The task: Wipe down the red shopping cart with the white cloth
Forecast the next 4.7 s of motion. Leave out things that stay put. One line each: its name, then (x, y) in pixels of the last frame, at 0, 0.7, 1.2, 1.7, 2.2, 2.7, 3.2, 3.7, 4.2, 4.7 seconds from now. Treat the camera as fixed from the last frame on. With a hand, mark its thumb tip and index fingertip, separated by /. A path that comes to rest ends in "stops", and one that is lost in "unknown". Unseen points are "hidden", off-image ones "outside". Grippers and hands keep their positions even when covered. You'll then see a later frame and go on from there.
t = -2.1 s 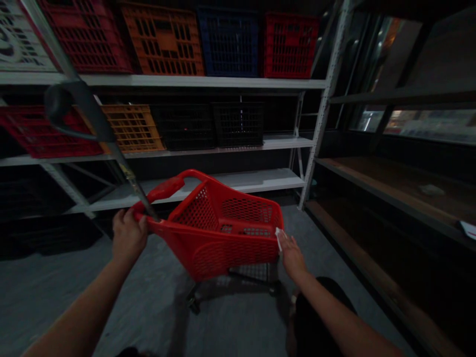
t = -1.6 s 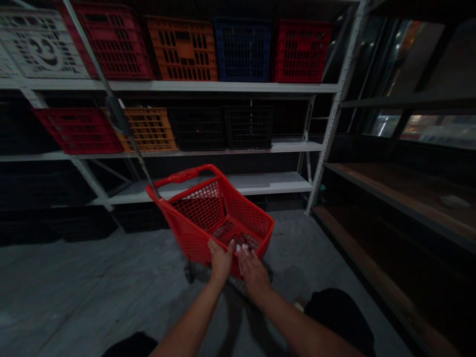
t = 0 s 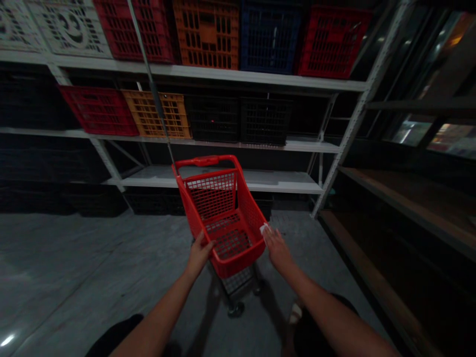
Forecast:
red shopping cart: (222, 220) (218, 229) (216, 226) (214, 224) (215, 228) (217, 231) (215, 237) (214, 231) stops
white cloth: (265, 230) (252, 247) (219, 255) (239, 220) (220, 235) (180, 263) (255, 208) (261, 203) (260, 212) (292, 203)
left hand: (214, 240)/(211, 229) (189, 249)/(189, 235) unknown
right hand: (272, 244)/(262, 229) (266, 262)/(250, 251) (215, 278)/(208, 263) (240, 236)/(232, 225) (226, 252)/(218, 240) (174, 290)/(170, 271) (256, 220)/(249, 208) (266, 215)/(257, 204) (262, 228)/(252, 213) (294, 220)/(293, 200)

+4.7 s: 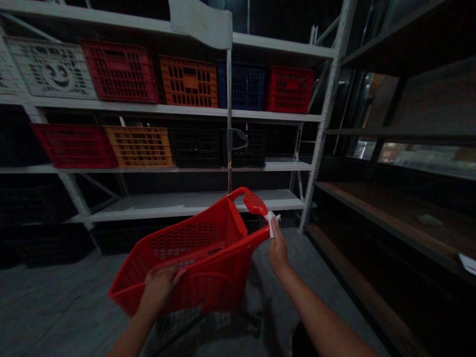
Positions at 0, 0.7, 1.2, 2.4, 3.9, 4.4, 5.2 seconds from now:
red shopping cart: (197, 260) (198, 257) (194, 264) (192, 253) (183, 256) (187, 253) hidden
white cloth: (272, 222) (251, 246) (249, 250) (249, 200) (196, 272) (211, 264) (241, 205)
left hand: (182, 271)/(177, 275) (233, 241)/(224, 247) (236, 243)/(226, 250) (210, 274)/(211, 257) (181, 280)/(191, 277) (178, 269)/(190, 260) unknown
right hand: (276, 238)/(272, 219) (243, 263)/(249, 246) (244, 262)/(248, 246) (247, 197)/(244, 199) (192, 282)/(201, 289) (214, 265)/(215, 265) (239, 213)/(235, 211)

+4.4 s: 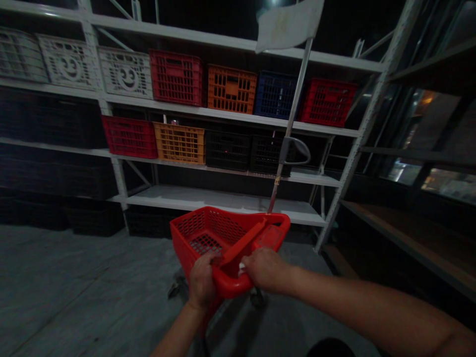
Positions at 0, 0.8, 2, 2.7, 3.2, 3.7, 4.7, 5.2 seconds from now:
red shopping cart: (219, 251) hidden (221, 247) (226, 249) (229, 245) (229, 245) (227, 250) (228, 251)
white cloth: (242, 267) (274, 213) (250, 236) (266, 238) (269, 245) (275, 266) (260, 182) (251, 204)
right hand: (246, 269)/(246, 269) (272, 221)/(267, 218) (249, 237)/(247, 242) (269, 240)/(270, 245) (277, 254)/(264, 246) (283, 271)/(279, 252) (249, 190)/(254, 195) (239, 213)/(243, 216)

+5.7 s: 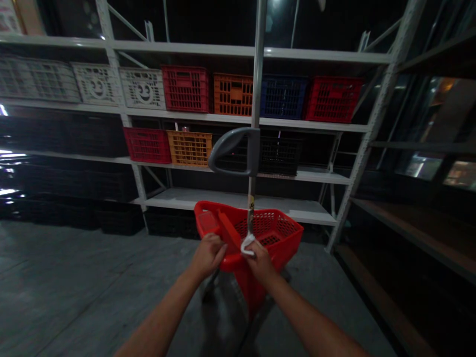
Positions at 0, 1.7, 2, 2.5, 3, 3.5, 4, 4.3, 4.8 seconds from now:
red shopping cart: (249, 246) (250, 257) (250, 259) (250, 262) (252, 262) (255, 257) (251, 255) stops
white cloth: (248, 245) hidden (221, 237) (217, 236) (225, 221) (257, 253) (229, 245) (301, 258) (231, 242)
left hand: (227, 245)/(223, 257) (221, 259)/(205, 260) (215, 260)/(201, 260) (210, 259)/(194, 260) (212, 254)/(196, 256) (216, 247)/(200, 249) (214, 245)/(200, 245) (213, 241)/(201, 241) (217, 240)/(203, 241)

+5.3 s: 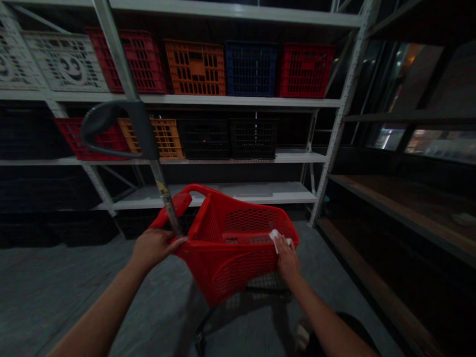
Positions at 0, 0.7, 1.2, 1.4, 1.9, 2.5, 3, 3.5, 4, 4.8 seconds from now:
white cloth: (277, 239) (231, 305) (228, 336) (229, 345) (232, 348) (217, 314) outside (238, 354) (228, 316) (186, 251)
left hand: (185, 239)/(174, 242) (235, 311)/(234, 272) (235, 324)/(234, 318) (236, 319)/(237, 329) (237, 327)/(239, 336) (210, 291)/(220, 291) outside/(238, 333) (217, 356)/outside (232, 347)/(237, 330) (174, 237)/(168, 244)
right hand: (284, 253)/(273, 237) (240, 305)/(223, 298) (237, 238)/(243, 244) (228, 239)/(232, 243) (224, 238)/(227, 241) (231, 304)/(231, 301) outside/(253, 354) (255, 321)/(263, 324) (230, 320)/(226, 305) (196, 261)/(184, 245)

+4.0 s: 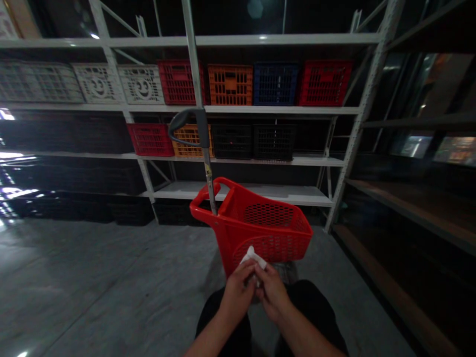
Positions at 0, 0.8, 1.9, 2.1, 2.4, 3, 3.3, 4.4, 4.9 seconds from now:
red shopping cart: (251, 226) (250, 228) (249, 227) (249, 226) (246, 227) (242, 221) (238, 219) (239, 219) (239, 227)
white cloth: (253, 261) (219, 220) (260, 229) (222, 218) (264, 234) (263, 243) (263, 244) (245, 249) (265, 246)
left hand: (256, 278)/(260, 270) (213, 208)/(207, 214) (212, 206)/(206, 211) (213, 206)/(206, 211) (207, 206)/(200, 211) (249, 228)/(233, 222) (245, 230)/(231, 225) (232, 234)/(231, 227) (226, 237)/(227, 228)
right hand: (255, 262)/(250, 257) (226, 229)/(218, 215) (266, 237)/(258, 224) (226, 225)/(221, 214) (272, 242)/(262, 229) (272, 253)/(264, 239) (273, 250)/(263, 239) (250, 264)/(242, 250) (270, 258)/(263, 244)

